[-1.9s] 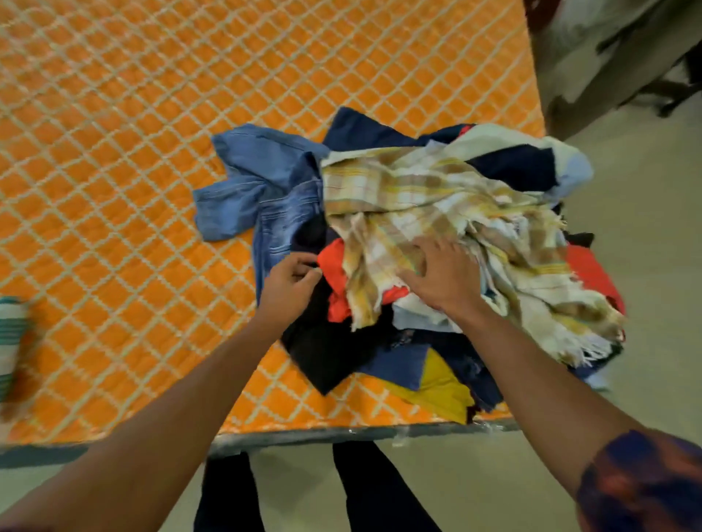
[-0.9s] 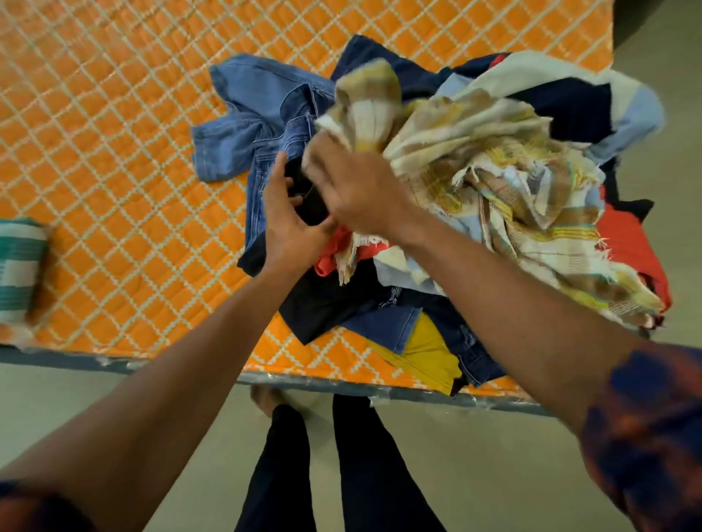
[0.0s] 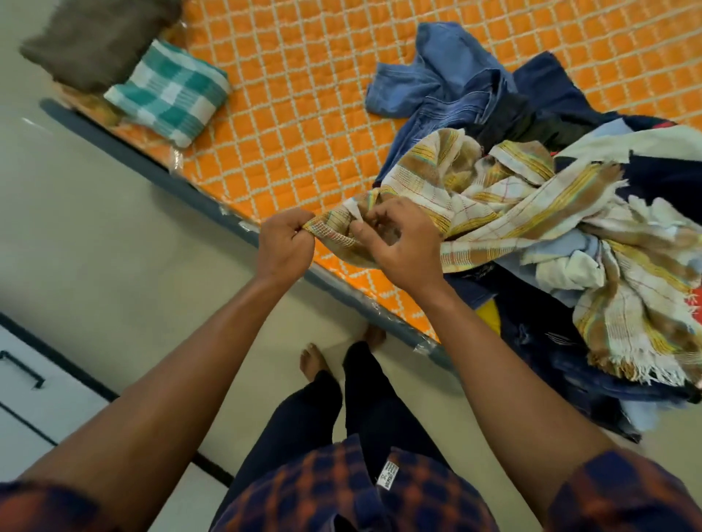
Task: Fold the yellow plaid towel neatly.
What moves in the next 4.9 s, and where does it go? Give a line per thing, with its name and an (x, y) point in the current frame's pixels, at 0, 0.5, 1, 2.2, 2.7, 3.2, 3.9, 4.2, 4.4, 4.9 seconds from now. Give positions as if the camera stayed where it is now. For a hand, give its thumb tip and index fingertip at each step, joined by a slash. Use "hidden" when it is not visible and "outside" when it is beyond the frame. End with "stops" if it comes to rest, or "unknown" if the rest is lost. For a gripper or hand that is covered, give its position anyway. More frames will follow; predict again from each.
yellow plaid towel: (516, 214) (378, 364) outside outside outside outside outside outside outside outside
left hand: (302, 238)/(308, 243) (172, 357)/(186, 360) outside outside outside outside outside outside/(16, 515) outside outside
right hand: (357, 218)/(372, 224) (183, 318)/(190, 331) outside outside outside (97, 372)/(95, 376) outside outside outside outside

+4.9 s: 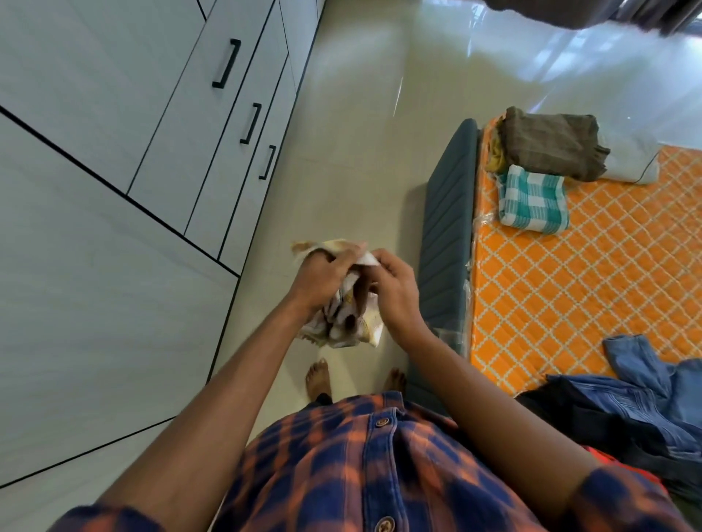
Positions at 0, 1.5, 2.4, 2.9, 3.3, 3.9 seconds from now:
yellow plaid towel: (346, 302) (348, 321) (345, 379) (335, 346) (373, 347) (363, 292)
left hand: (361, 245)/(365, 262) (274, 268)/(265, 259) (356, 329)/(357, 341) (307, 259)/(317, 265) (337, 251)/(338, 265) (352, 271)/(361, 284)
right hand: (368, 264)/(359, 272) (369, 301)/(353, 293) (334, 353)/(314, 348) (335, 355)/(332, 325) (453, 271)/(442, 285) (385, 257)/(376, 281)

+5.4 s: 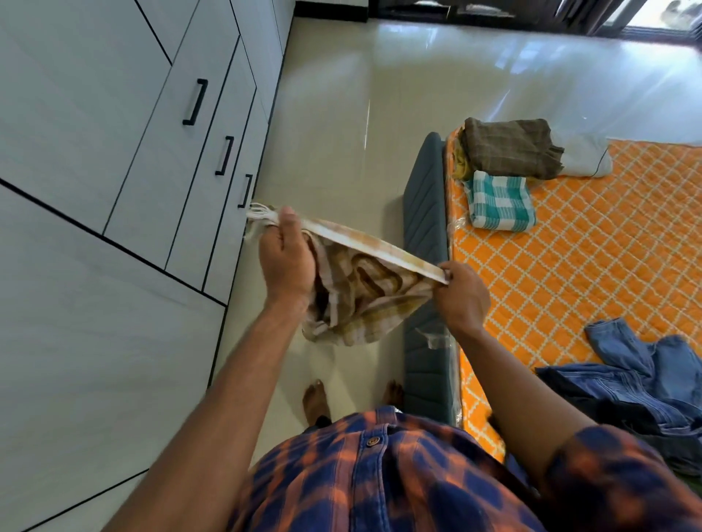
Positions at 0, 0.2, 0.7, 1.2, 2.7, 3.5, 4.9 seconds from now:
yellow plaid towel: (362, 280) (347, 275) (323, 281) (278, 289) (321, 270) (299, 291) outside
left hand: (284, 208)/(300, 224) (232, 192)/(251, 195) (139, 240)/(148, 226) (124, 266)/(138, 250) (265, 207)/(291, 223) (225, 262)/(234, 269) (650, 132)/(633, 152)
right hand: (438, 279)/(436, 271) (472, 302)/(476, 296) (483, 302)/(485, 298) (484, 242)/(473, 254) (346, 307)/(344, 296) (410, 290)/(390, 289) outside

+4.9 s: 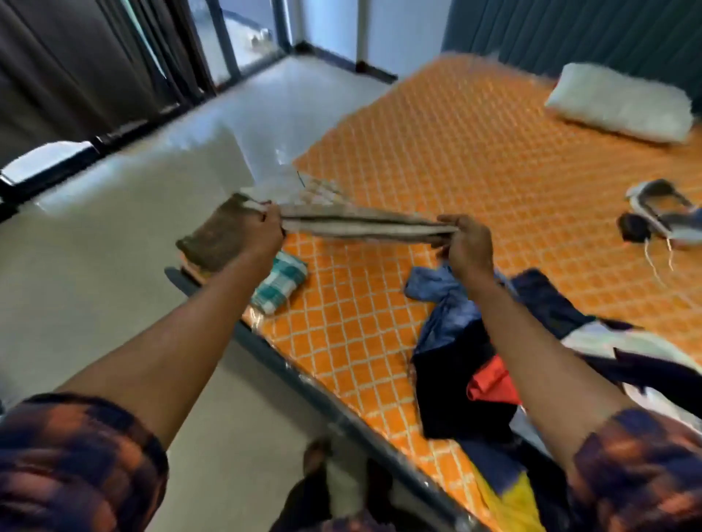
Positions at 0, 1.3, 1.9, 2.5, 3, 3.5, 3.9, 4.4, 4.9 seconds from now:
yellow plaid towel: (351, 219) (356, 323) (348, 341) (347, 347) (344, 349) (320, 320) (315, 330) (298, 295) (263, 277)
left hand: (276, 207)/(284, 221) (335, 348)/(334, 331) (305, 364)/(326, 362) (317, 317)/(318, 306) (369, 357)/(369, 330) (287, 310)/(297, 318) (304, 314)/(288, 317) (282, 282)/(274, 281) (247, 271)/(230, 288)
right hand: (456, 238)/(434, 226) (388, 373)/(386, 353) (390, 386)/(389, 391) (397, 336)/(406, 327) (380, 362)/(398, 377) (309, 325)/(317, 313) (298, 338)/(305, 324) (304, 287)/(313, 280) (260, 261)/(272, 258)

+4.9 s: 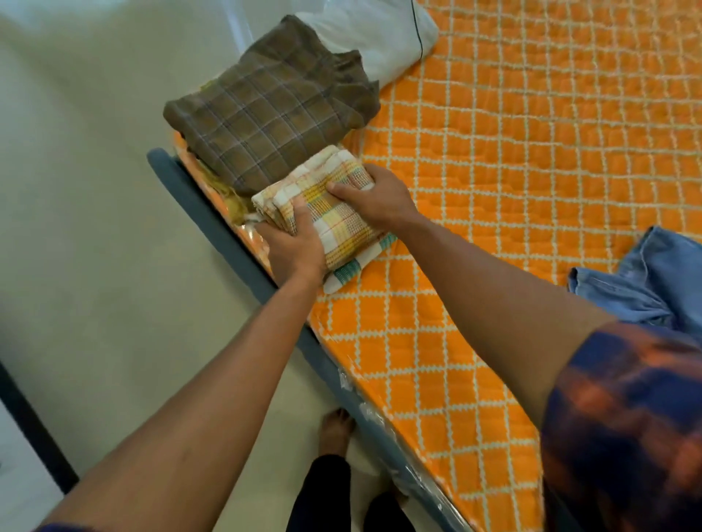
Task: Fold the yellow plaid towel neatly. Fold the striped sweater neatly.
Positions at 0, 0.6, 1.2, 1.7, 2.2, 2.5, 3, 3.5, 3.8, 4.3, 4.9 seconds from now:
blue and cream striped sweater: hidden outside outside outside outside outside outside outside outside (566, 504) outside
black garment: (668, 500) (668, 500) outside outside outside outside hidden hidden hidden hidden hidden
left hand: (298, 197)/(259, 217) (426, 343)/(424, 350) (630, 480)/(616, 461) (615, 493)/(603, 475) outside outside outside outside outside (637, 523)/(582, 471) outside
right hand: (326, 180)/(345, 173) (630, 439)/(629, 422) outside outside outside outside outside outside outside outside outside

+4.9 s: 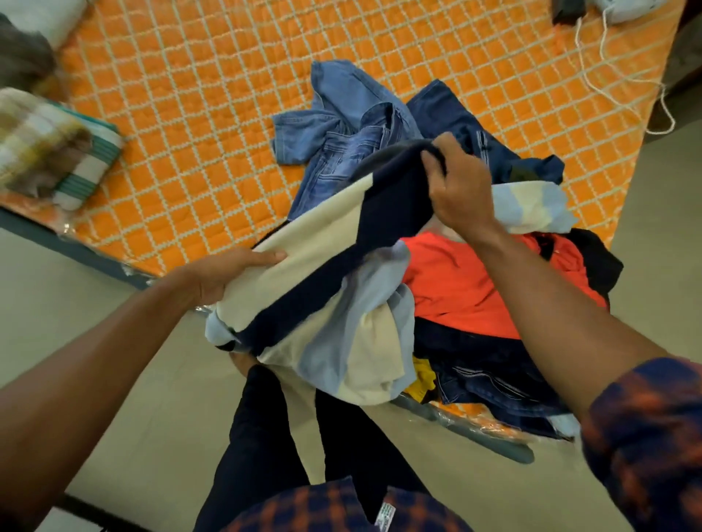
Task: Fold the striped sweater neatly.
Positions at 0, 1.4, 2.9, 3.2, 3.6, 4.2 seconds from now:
left hand: (292, 265)/(290, 281) outside outside outside unknown
right hand: (430, 155)/(434, 163) outside outside outside outside outside

